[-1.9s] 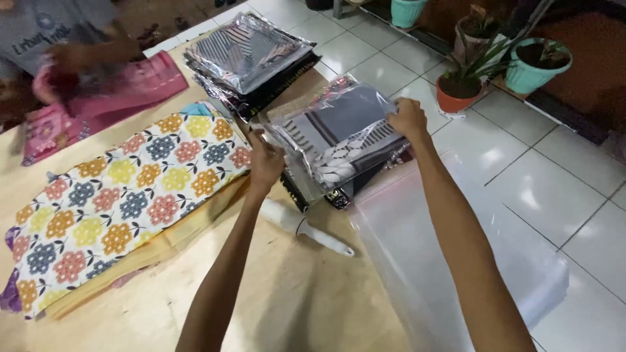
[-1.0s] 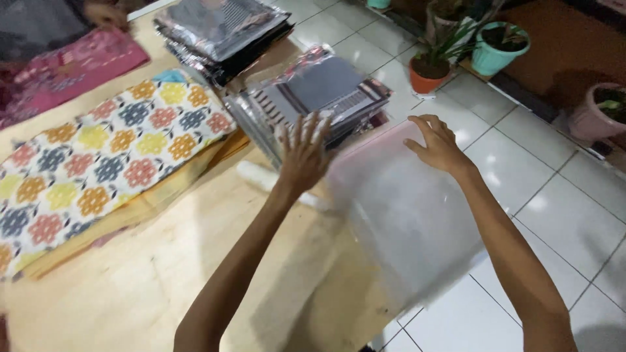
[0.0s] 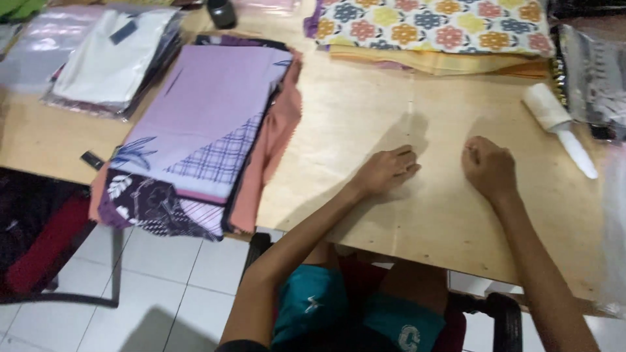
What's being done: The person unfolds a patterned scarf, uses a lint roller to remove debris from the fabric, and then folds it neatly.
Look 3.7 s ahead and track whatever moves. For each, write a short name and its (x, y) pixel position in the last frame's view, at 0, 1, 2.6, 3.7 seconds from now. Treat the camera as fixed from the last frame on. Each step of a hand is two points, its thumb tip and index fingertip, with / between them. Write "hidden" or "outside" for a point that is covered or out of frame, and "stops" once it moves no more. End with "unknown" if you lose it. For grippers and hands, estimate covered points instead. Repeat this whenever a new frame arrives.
lilac patterned scarf with blue leaves: (201, 132) (210, 125) (431, 147) (410, 158)
left hand: (419, 167)/(411, 168) (255, 101)/(249, 91) (261, 118)/(256, 116) (329, 171)/(335, 170)
right hand: (470, 153)/(468, 148) (268, 88)/(262, 86) (611, 68)/(615, 67) (453, 211)/(445, 169)

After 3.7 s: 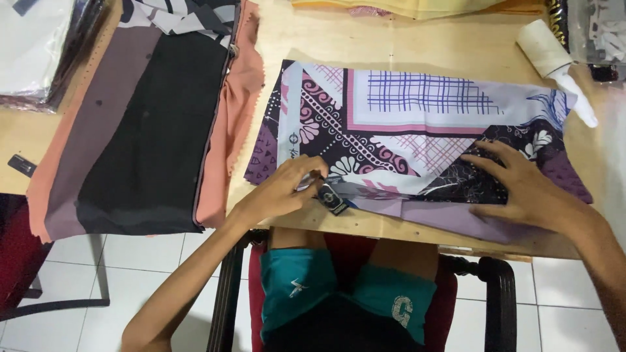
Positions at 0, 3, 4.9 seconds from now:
lilac patterned scarf with blue leaves: (416, 147) (413, 113) hidden
left hand: (316, 182)/(324, 182) (241, 104)/(245, 103) unknown

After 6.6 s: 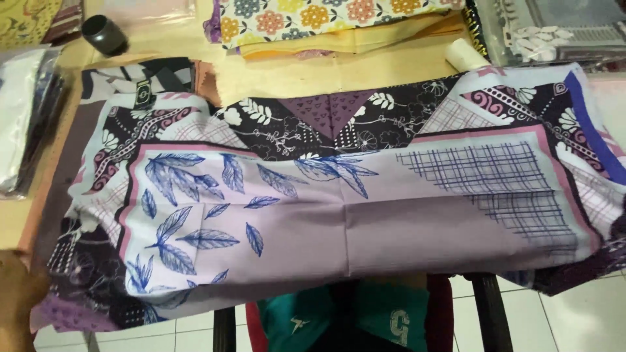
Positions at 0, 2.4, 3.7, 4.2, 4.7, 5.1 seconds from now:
lilac patterned scarf with blue leaves: (340, 196) (343, 219) (351, 159) (335, 174) (334, 166) (322, 180)
white lint roller: (468, 58) hidden hidden hidden (525, 192) (347, 216)
left hand: (44, 259)/(25, 252) (106, 100)/(99, 98) (89, 53)/(76, 31) (92, 236)/(43, 232) (33, 330)/outside outside

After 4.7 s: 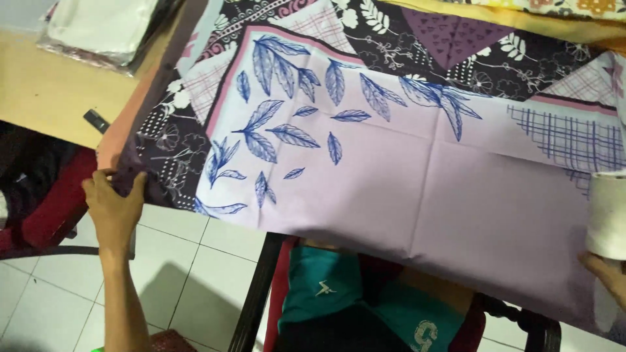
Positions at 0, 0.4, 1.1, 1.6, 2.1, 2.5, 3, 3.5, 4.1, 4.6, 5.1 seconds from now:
lilac patterned scarf with blue leaves: (401, 147) (397, 149) (378, 134) (379, 130) stops
white lint roller: (608, 230) (431, 176) (149, 179) (187, 133) (197, 66) (217, 57) (237, 18) (237, 119) (254, 176) (284, 161) (284, 139)
left hand: (143, 176)/(114, 173) (110, 191)/(113, 194) (111, 196)/(116, 190) (119, 200)/(123, 198) (111, 183)/(71, 194) (201, 120)/(165, 106) (207, 124)/(165, 103) (188, 127)/(168, 102) (206, 134)/(198, 105) (226, 126)/(219, 94) (244, 132)/(221, 93)
right hand: (580, 247)/(585, 232) (433, 204)/(424, 146) (171, 189)/(167, 163) (219, 133)/(214, 121) (226, 81)/(226, 73) (238, 61)/(243, 58) (258, 12)/(263, 7) (268, 126)/(262, 111) (286, 194)/(282, 181) (317, 186)/(307, 169) (313, 157)/(305, 141)

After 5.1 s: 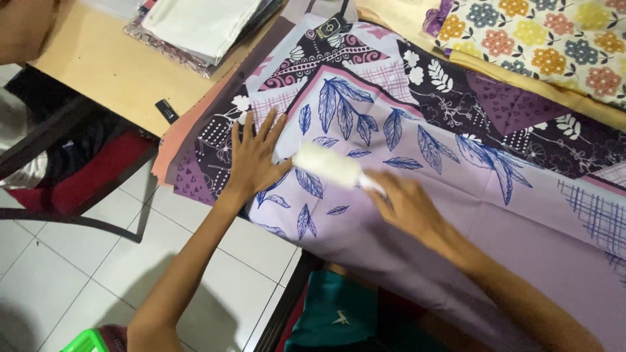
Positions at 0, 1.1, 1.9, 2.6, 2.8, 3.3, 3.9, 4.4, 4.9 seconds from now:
white lint roller: (340, 171) (381, 7) (377, 89) (368, 133) (365, 144) (321, 267) (361, 251) (420, 82) (435, 83)
left hand: (304, 157)/(287, 116) (307, 167)/(284, 111) (312, 169)/(284, 119) (329, 102)/(334, 79) (357, 104)/(361, 85) (362, 114)/(363, 78) (365, 104)/(363, 74) (375, 102)/(370, 75) (396, 72)/(394, 47)
right hand: (366, 194)/(361, 177) (399, 28)/(400, 30) (402, 92)/(402, 94) (391, 150)/(391, 140) (380, 167)/(385, 157) (356, 275)/(349, 253) (399, 273)/(396, 247) (420, 122)/(425, 106) (429, 117)/(445, 96)

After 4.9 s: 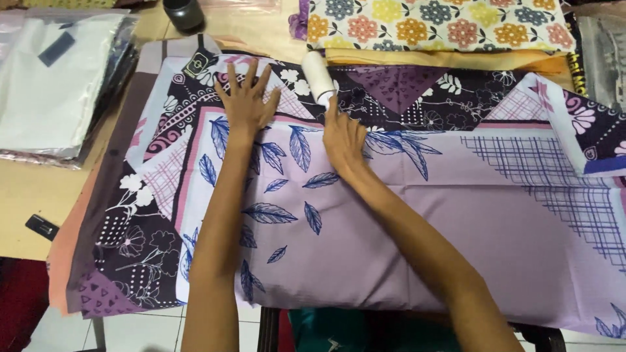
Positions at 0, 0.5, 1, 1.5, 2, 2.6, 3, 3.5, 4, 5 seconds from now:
white lint roller: (321, 84) (339, 96) (373, 100) (330, 108) (326, 161) (324, 164) (316, 272) (320, 293) (408, 147) (430, 118)
left hand: (280, 88)/(268, 62) (300, 81)/(288, 54) (300, 81)/(286, 54) (282, 100)/(275, 74) (286, 108)/(274, 76) (298, 128)/(287, 96) (304, 142)/(290, 102) (305, 142)/(291, 102) (322, 128)/(306, 93) (386, 113)/(384, 83)
right hand: (329, 118)/(335, 93) (351, 130)/(355, 109) (385, 130)/(392, 115) (359, 135)/(356, 122) (361, 175)/(354, 160) (362, 179)/(357, 165) (365, 280)/(347, 267) (377, 303)/(354, 298) (439, 183)/(430, 166) (457, 142)/(455, 129)

